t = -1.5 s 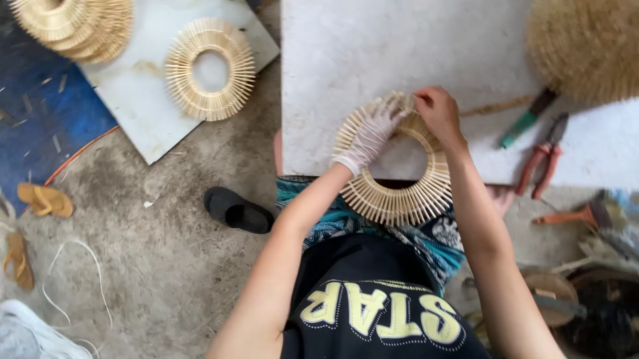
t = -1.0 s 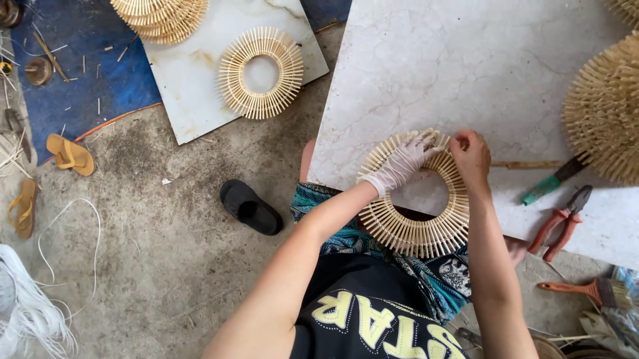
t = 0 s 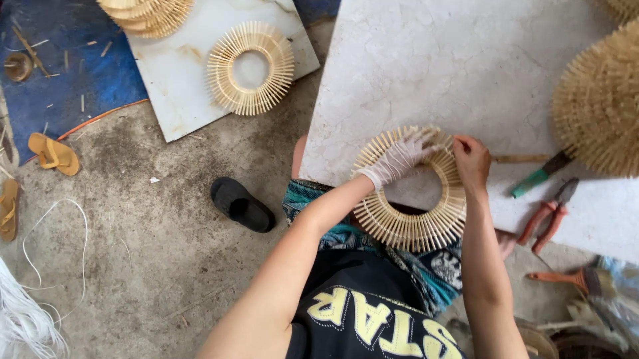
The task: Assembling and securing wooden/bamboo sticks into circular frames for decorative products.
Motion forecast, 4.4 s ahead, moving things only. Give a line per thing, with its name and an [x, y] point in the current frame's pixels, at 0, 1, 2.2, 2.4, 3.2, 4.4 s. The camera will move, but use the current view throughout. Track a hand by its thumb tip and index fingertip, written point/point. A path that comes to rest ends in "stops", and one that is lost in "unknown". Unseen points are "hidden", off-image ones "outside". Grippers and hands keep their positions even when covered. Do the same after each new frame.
bamboo stick ring frame: [413, 188] [417, 185] [418, 183] [420, 182] [421, 181] [411, 151]
left hand: [422, 167]/[443, 141] [429, 173]/[452, 148] [433, 175]/[455, 147] [439, 175]/[459, 149] [429, 168]/[457, 148] [417, 158]/[417, 113]
right hand: [455, 139]/[457, 134] [470, 156]/[472, 152] [474, 160]/[482, 159] [479, 164]/[483, 164] [483, 164]/[490, 156] [419, 220]/[413, 232]

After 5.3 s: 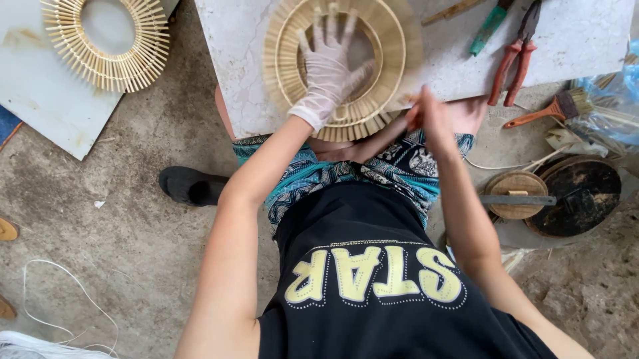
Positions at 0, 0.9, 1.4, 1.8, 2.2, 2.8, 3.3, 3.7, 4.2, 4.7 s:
bamboo stick ring frame: [340, 62] [343, 56] [339, 30] [326, 34] [339, 64] [337, 61] [341, 52] outside outside outside
left hand: [373, 72]/[356, 10] [378, 91]/[383, 25] [336, 106]/[346, 65] [225, 62]/[245, 52] [260, 84]/[257, 68] [264, 85]/[266, 71] [262, 77]/[265, 64] outside unknown
right hand: [428, 88]/[405, 100] [364, 132]/[355, 137] [369, 115]/[362, 103] [424, 70]/[436, 46] [413, 67]/[406, 61] [414, 60]/[414, 46] [421, 56]/[427, 34] [531, 9]/outside unknown

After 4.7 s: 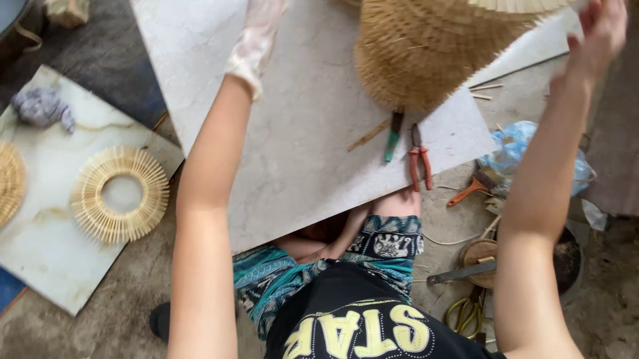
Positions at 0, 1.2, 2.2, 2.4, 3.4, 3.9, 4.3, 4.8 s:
bamboo stick ring frame: [122, 194] [64, 202] [275, 172] [276, 171] [282, 176] stops
left hand: [262, 4]/[238, 0] [134, 198]/[93, 188] [295, 177]/[267, 150] [301, 177]/[283, 145] [306, 174]/[283, 145] [310, 174]/[278, 146] [307, 172]/[288, 146] [316, 187]/[294, 151]
right hand: [613, 7]/outside [350, 223]/[346, 229] [324, 223]/[319, 227] [318, 225]/[313, 230] [327, 217]/[328, 230] [332, 202]/[331, 218] [321, 222]/[323, 236] [321, 211]/[320, 228]

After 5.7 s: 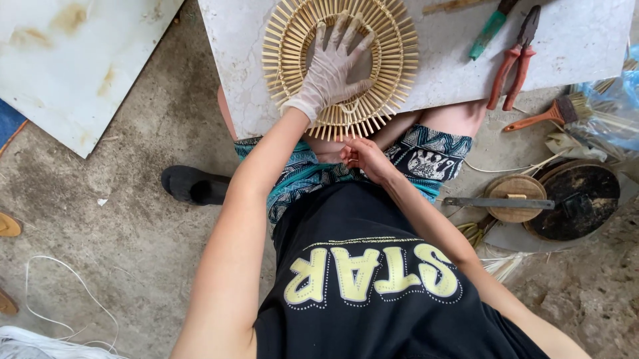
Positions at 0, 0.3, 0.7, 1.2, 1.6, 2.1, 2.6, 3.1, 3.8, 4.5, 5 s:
bamboo stick ring frame: [340, 62] [339, 67] [338, 66] [334, 61] [268, 11] [281, 1] [298, 48] [293, 51] [304, 63] [326, 60] [329, 56]
red-handled pliers: [516, 57] [516, 57] [516, 57] [516, 57] [516, 57] [516, 62] [516, 73] [413, 141] [379, 156] [461, 129] [527, 61]
left hand: [373, 83]/[371, 30] [354, 60]/[327, 18] [368, 100]/[365, 33] [360, 138]/[357, 84] [224, 70]/[220, 46] [204, 36]/[214, 20] [268, 130]/[281, 110] [333, 66]/[326, 41] [330, 101]/[329, 83] [350, 89]/[342, 53] [376, 84]/[353, 36]
right hand: [349, 139]/[345, 147] [402, 127]/[392, 130] [366, 134]/[359, 143] [372, 130]/[362, 141] [408, 72]/[389, 74] [496, 70]/[526, 53] [513, 74]/[518, 63] [403, 147]/[406, 132] [373, 157]/[372, 149] [453, 128]/[451, 127] [515, 68]/[535, 51]

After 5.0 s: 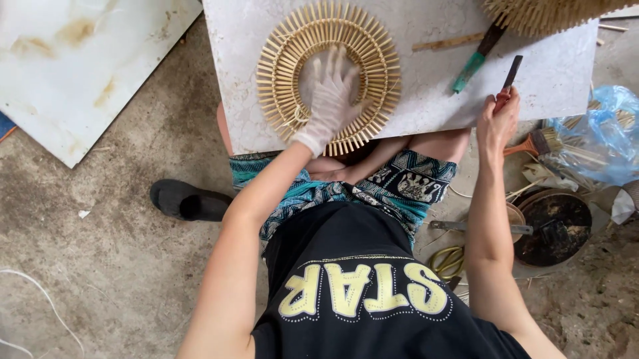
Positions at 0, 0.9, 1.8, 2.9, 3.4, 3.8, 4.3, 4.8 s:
bamboo stick ring frame: [329, 79] [309, 65] [303, 66] [305, 83] [310, 77] [314, 78] [324, 70] [336, 84]
red-handled pliers: [503, 95] [365, 166] [364, 160] [483, 80] [486, 94] stops
left hand: [370, 107]/[352, 63] [325, 106]/[325, 85] [322, 108]/[319, 76] [346, 96]/[321, 41] [350, 95]/[323, 40] [349, 95]/[322, 41] [327, 148]/[330, 105] [278, 133]/[279, 123]
right hand: [492, 101]/[509, 88] [361, 176]/[365, 155] [359, 173]/[362, 157] [472, 87]/[502, 70] [357, 147]/[347, 161] [355, 137]/[337, 150] [371, 121]/[348, 131] [405, 57]/[404, 54]

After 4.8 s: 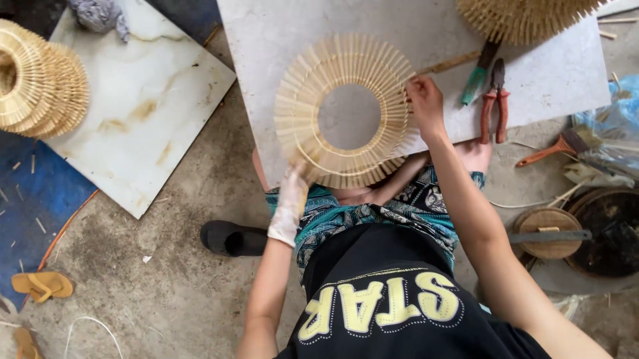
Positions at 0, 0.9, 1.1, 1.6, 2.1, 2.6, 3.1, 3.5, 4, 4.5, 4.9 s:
bamboo stick ring frame: [347, 114] [361, 132] [361, 133] [362, 132] [368, 140] [364, 141] [362, 141] [363, 140] [369, 142] [368, 140] [369, 145]
left hand: [299, 163]/[300, 154] [366, 113]/[370, 74] [367, 112]/[369, 74] [370, 111]/[373, 77] [360, 123]/[346, 85] [359, 119]/[349, 83] [364, 124]/[367, 85] [366, 124]/[367, 84] [371, 123]/[367, 80] [371, 122]/[366, 81] [374, 125]/[374, 88]
right hand: [407, 82]/[408, 79] [381, 71]/[383, 69] [385, 73]/[389, 70] [391, 75]/[393, 75] [366, 76]/[366, 69] [365, 76]/[365, 71] [379, 81]/[378, 77] [381, 79]/[376, 73] [378, 78]/[379, 75] [384, 80]/[383, 76] [382, 84]/[382, 79]

